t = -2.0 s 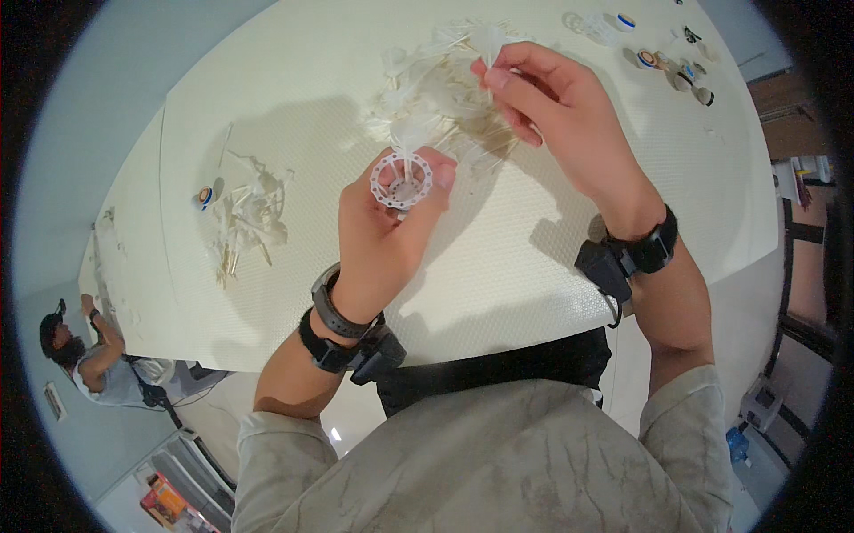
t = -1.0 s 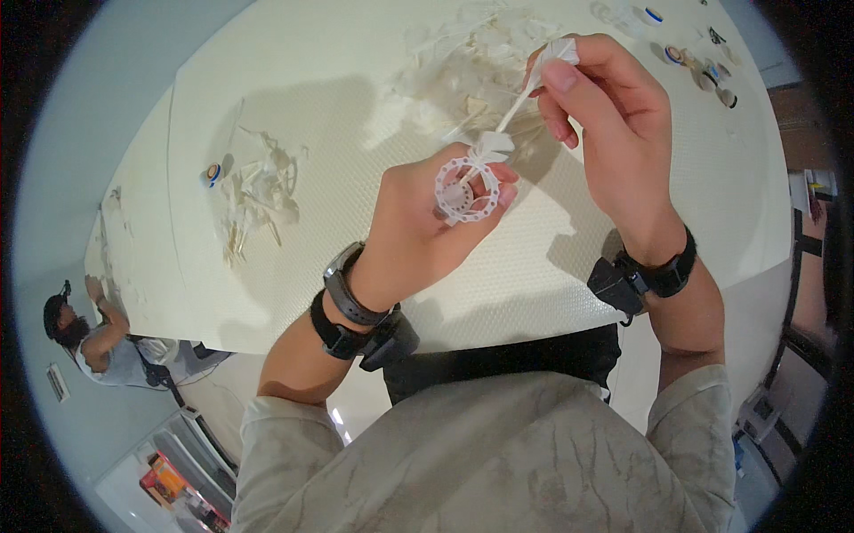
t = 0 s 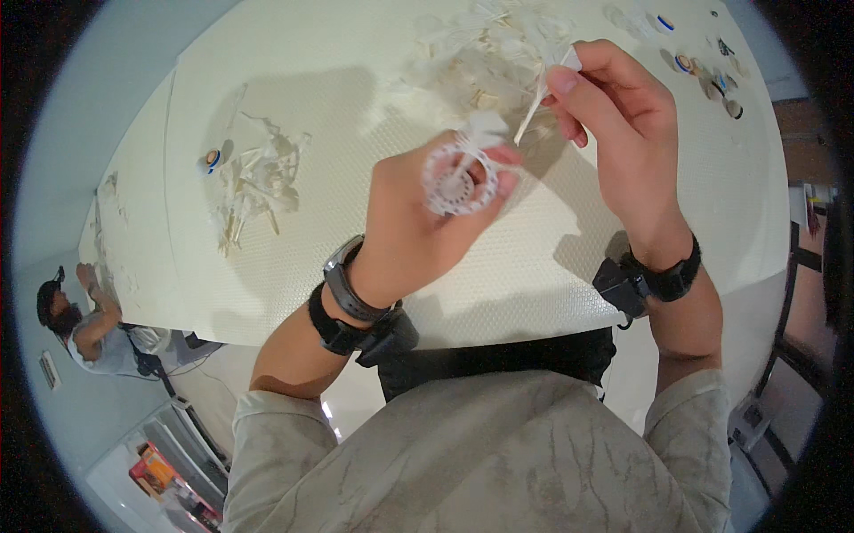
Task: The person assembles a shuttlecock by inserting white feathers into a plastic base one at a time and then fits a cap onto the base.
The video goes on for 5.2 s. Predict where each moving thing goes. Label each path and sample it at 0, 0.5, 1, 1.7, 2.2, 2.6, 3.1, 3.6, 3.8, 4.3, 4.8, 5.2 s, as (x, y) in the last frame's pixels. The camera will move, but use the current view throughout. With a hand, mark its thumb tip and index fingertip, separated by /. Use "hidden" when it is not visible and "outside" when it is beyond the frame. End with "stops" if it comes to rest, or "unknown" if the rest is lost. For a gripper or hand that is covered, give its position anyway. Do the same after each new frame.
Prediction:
white plastic shuttlecock base: (459, 180) (460, 168) (482, 193) (476, 206) (457, 188) (468, 192) (490, 224) stops
white feather: (547, 85) (512, 125) (522, 149) (521, 198) (526, 152) (555, 114) (556, 152) (552, 165) (541, 179) (530, 189) (517, 198) (510, 196)
left hand: (505, 197)/(504, 179) (489, 173)/(477, 169) (507, 199)/(483, 191) (517, 236)/(502, 219) (511, 199)/(488, 188) (510, 206)/(494, 190) (527, 244)/(516, 211) (523, 251)/(518, 217) (523, 256)/(523, 219) (524, 263)/(519, 236) (530, 253)/(518, 223) (534, 246)/(514, 219)
right hand: (548, 83)/(538, 76) (511, 142)/(498, 106) (521, 166)/(515, 151) (532, 178)/(517, 172) (550, 165)/(549, 148) (579, 113)/(582, 104) (589, 145)/(586, 137) (591, 162)/(578, 148) (594, 172)/(576, 150) (574, 182)/(567, 169) (557, 196)/(549, 178) (550, 198)/(542, 180)

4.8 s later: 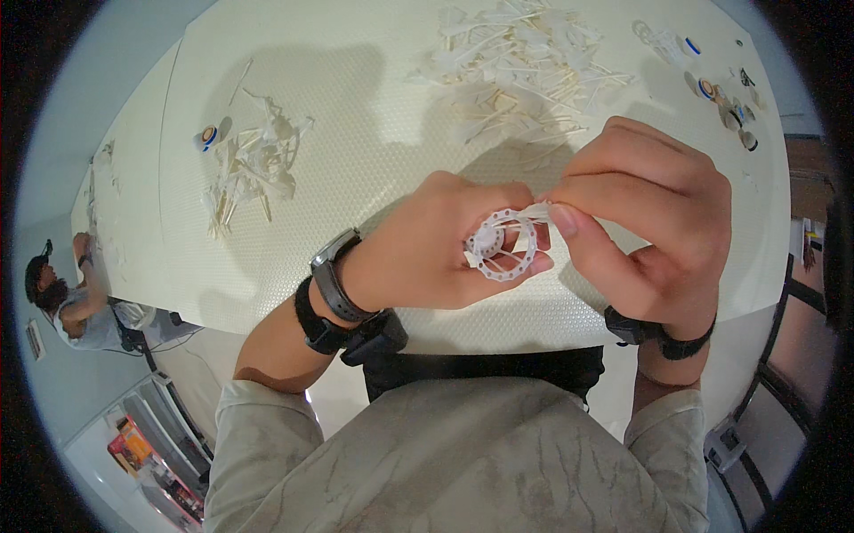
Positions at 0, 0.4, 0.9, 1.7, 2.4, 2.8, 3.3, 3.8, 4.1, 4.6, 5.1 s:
white plastic shuttlecock base: (503, 245) (501, 241) (500, 247) (503, 247) (491, 220) (494, 216) (476, 198) (465, 181) (462, 175) (451, 155) (437, 149)
white feather: (532, 215) (526, 212) (536, 215) (529, 216) (532, 185) (534, 180) (500, 155) (478, 138) (475, 132) (459, 111) (444, 101)
white feather: hidden hidden hidden hidden hidden hidden hidden (578, 52) (587, 45) (542, 100) (522, 87)
left hand: (536, 270)/(526, 237) (541, 264)/(523, 233) (534, 281)/(527, 255) (546, 273)/(518, 244) (523, 243)/(523, 166) (526, 239)/(525, 140) (518, 217)/(499, 131) (511, 194)/(494, 194) (509, 187)/(491, 190) (498, 155)/(510, 162) (492, 155)/(494, 170)
right hand: (575, 217)/(570, 198) (567, 219)/(563, 200) (579, 207)/(576, 198) (576, 208)/(571, 200) (554, 205)/(564, 183) (545, 192)/(557, 181) (537, 154)/(540, 124) (580, 81)/(577, 60) (598, 49)/(599, 36) (564, 75)/(541, 65) (538, 121)/(515, 77)

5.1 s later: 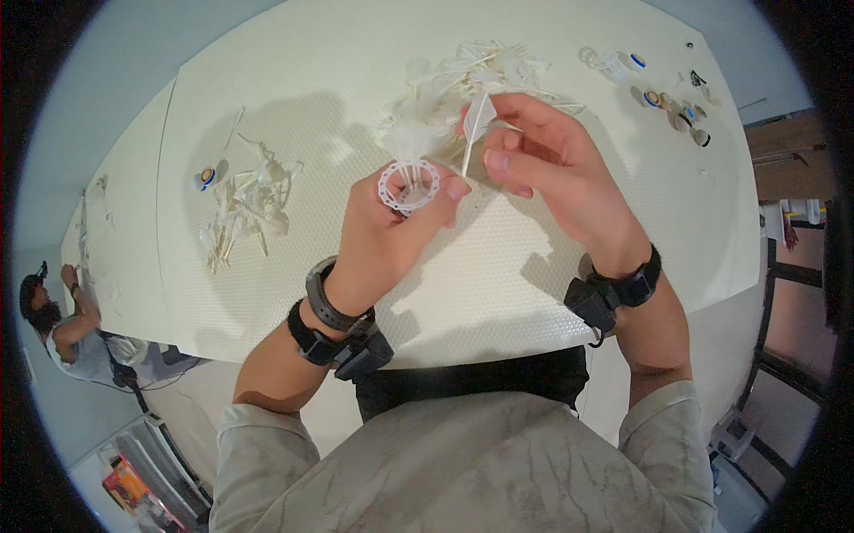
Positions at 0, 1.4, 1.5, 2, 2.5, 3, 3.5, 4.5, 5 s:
white plastic shuttlecock base: (408, 185) (443, 209) (442, 211) (446, 213) (451, 214) (450, 216) (444, 215) (409, 194) (417, 198)
white feather: (412, 144) (451, 168) (450, 169) (458, 170) (464, 174) (458, 176) (452, 177) (415, 154) (420, 156)
white feather: (475, 127) (499, 150) (497, 151) (488, 164) (486, 176) (475, 179) (471, 177) (428, 157) (434, 158)
white feather: hidden hidden hidden hidden hidden hidden hidden (538, 72) (485, 128)
left hand: (454, 187)/(458, 199) (482, 221)/(469, 193) (481, 223)/(471, 187) (484, 221)/(474, 197) (490, 225)/(462, 205) (487, 227)/(461, 208) (485, 227)/(475, 197) (453, 194)/(448, 191) (467, 197)/(465, 193)
right hand: (489, 154)/(469, 118) (481, 166)/(509, 172) (482, 165)/(510, 171) (492, 163)/(506, 159) (489, 179)/(503, 172) (483, 187)/(487, 179) (476, 186)/(486, 179) (552, 91)/(541, 81) (478, 166)/(464, 165)

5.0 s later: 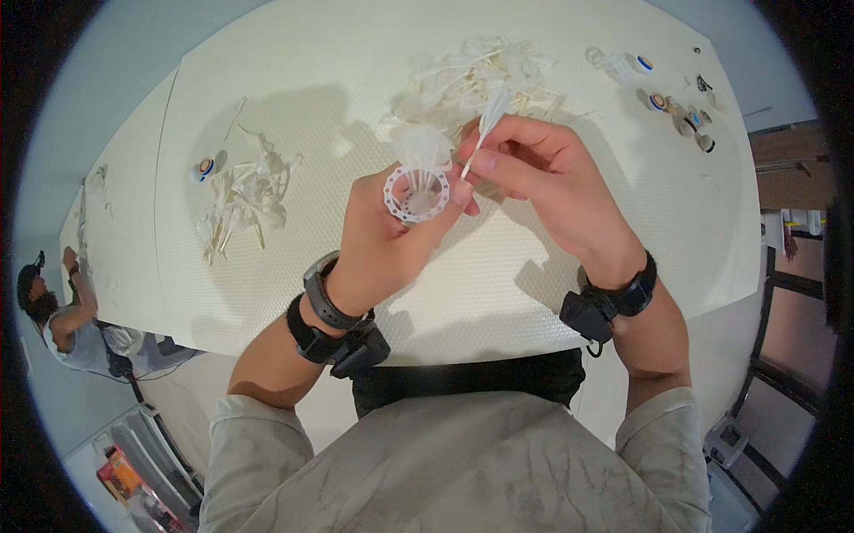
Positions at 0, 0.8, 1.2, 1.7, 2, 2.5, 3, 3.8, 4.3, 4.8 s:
white plastic shuttlecock base: (416, 193) (411, 197) (434, 198) (438, 195) (440, 198) (447, 204) (450, 206) (442, 212) (431, 198) (427, 192)
white feather: (420, 151) (416, 160) (443, 157) (447, 153) (450, 156) (457, 161) (461, 165) (453, 176) (443, 162) (439, 156)
white feather: (435, 153) (432, 161) (456, 159) (461, 154) (464, 157) (469, 163) (474, 167) (463, 175) (455, 165) (452, 159)
white feather: (487, 124) (510, 136) (511, 148) (507, 161) (508, 166) (490, 165) (489, 169) (476, 173) (465, 172) (462, 164)
left hand: (467, 194)/(465, 190) (458, 193)/(445, 179) (471, 209)/(468, 181) (471, 208)/(466, 178) (474, 212)/(468, 181) (481, 215)/(473, 189) (484, 217)/(476, 188) (475, 223)/(477, 195) (467, 203)/(455, 192) (463, 201)/(456, 191)
right hand: (480, 162)/(465, 161) (493, 146)/(502, 154) (499, 154)/(495, 151) (500, 160)/(492, 154) (504, 163)/(496, 157) (489, 173)/(496, 164) (497, 170)/(509, 167) (481, 184)/(487, 178) (561, 91)/(562, 85) (553, 90)/(552, 83)

